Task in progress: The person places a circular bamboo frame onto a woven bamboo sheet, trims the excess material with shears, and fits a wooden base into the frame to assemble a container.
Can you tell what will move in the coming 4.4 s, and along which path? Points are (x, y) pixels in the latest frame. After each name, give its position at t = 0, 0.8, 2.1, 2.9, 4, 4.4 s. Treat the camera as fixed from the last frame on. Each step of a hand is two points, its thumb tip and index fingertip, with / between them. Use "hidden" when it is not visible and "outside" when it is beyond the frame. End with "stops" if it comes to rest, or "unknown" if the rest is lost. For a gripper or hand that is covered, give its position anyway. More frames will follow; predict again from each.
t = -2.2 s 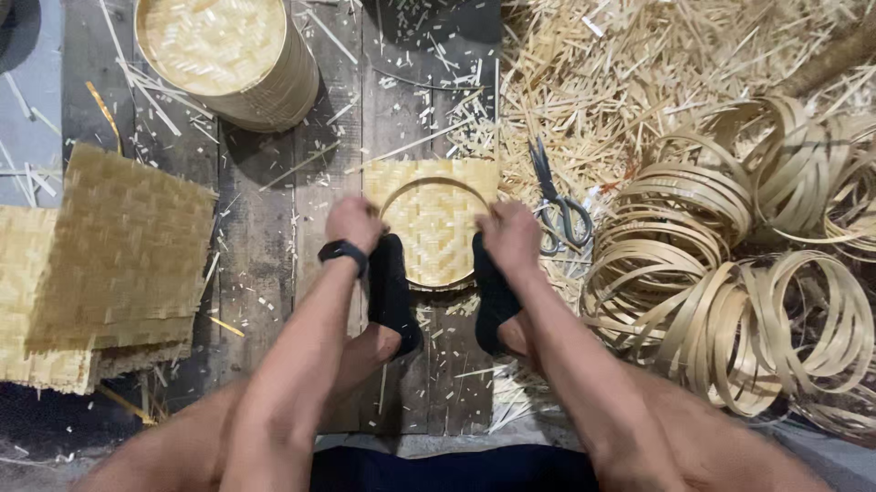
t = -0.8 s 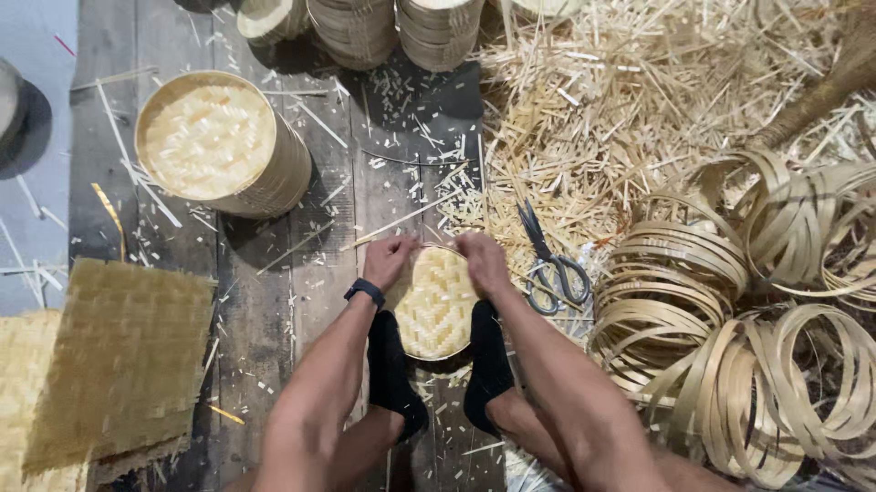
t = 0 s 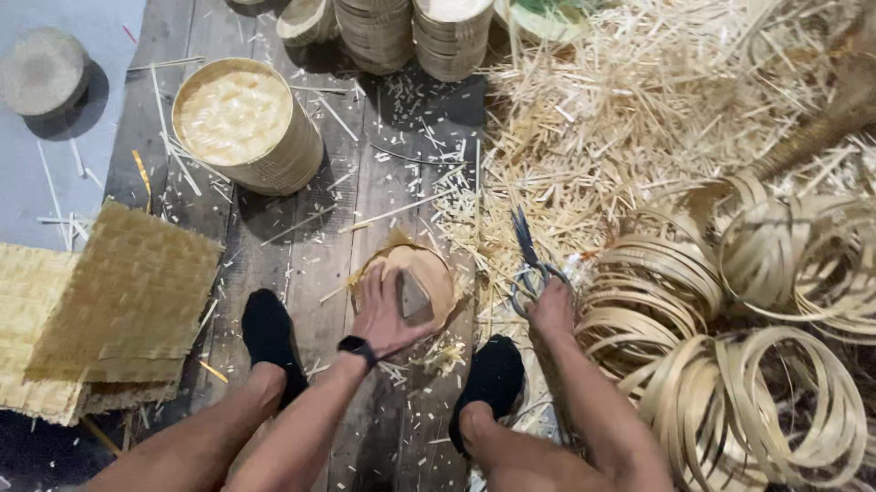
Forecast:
circular bamboo frame: (407, 292) (417, 277) (425, 288) (424, 290) (419, 290) (417, 288)
woven bamboo sheet: (407, 290) (416, 273) (425, 284) (424, 288) stops
metal shears: (531, 267) (475, 295) (491, 272) (493, 275) stops
left hand: (430, 326)/(395, 267) (445, 294)/(432, 248) (434, 307)/(435, 255) (432, 316)/(448, 276) (433, 316)/(437, 274) (444, 301)/(414, 258)
right hand: (527, 303)/(550, 287) (464, 305)/(474, 320) (499, 288)/(525, 277) (509, 291)/(528, 279) (500, 294)/(522, 279) (506, 292)/(522, 287)

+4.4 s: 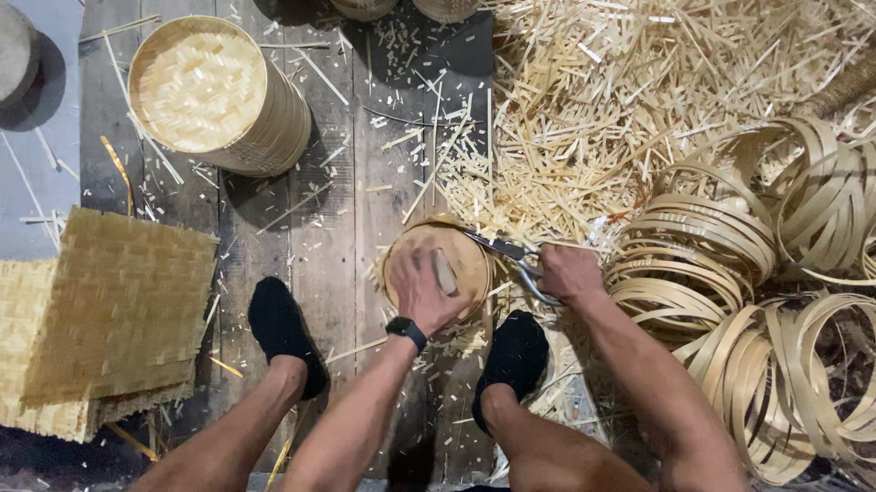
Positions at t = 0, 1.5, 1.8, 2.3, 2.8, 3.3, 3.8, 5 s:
circular bamboo frame: (437, 275) (439, 278) (434, 279) (434, 283) (443, 288) (447, 294) (443, 293) (450, 265)
round wooden base with block handle: (437, 276) (439, 278) (434, 280) (434, 284) (445, 293) (445, 293) (445, 293) (459, 271)
metal shears: (520, 257) (509, 260) (516, 259) (526, 257) (561, 234) stops
left hand: (466, 287)/(431, 242) (466, 291)/(460, 258) (452, 305)/(457, 271) (441, 318)/(463, 286) (449, 242)/(436, 234) (451, 235)/(445, 231) (400, 277)/(392, 274) (427, 253)/(429, 237)
right hand: (534, 269)/(550, 262) (519, 272)/(544, 257) (528, 273)/(549, 264) (543, 270)/(557, 269) (505, 274)/(504, 268) (488, 276)/(496, 274) (492, 290)/(498, 289) (452, 287)/(477, 265)

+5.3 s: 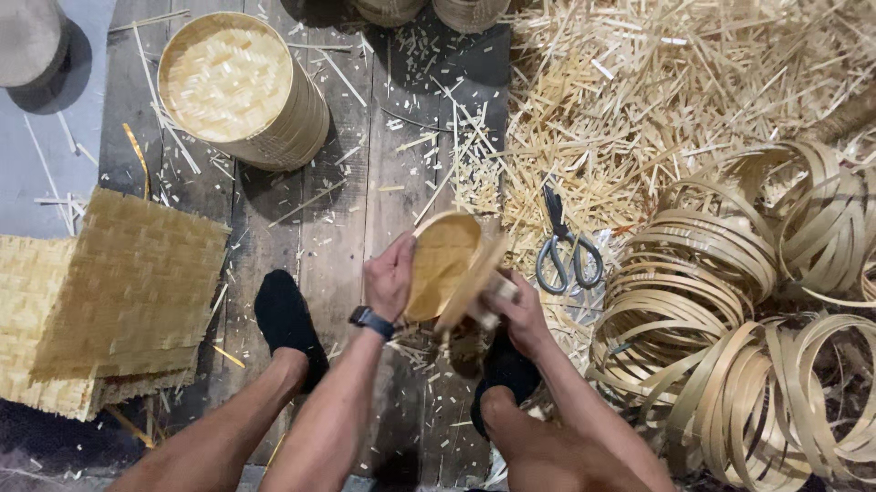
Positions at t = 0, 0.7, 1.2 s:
circular bamboo frame: (441, 265) (355, 253) (423, 263)
woven bamboo sheet: (441, 268) (355, 253) (423, 263)
left hand: (410, 241)/(417, 241) (291, 222)/(308, 228) (380, 210)/(383, 214)
right hand: (486, 298)/(488, 268) (519, 302)/(509, 287) (486, 289)/(489, 272)

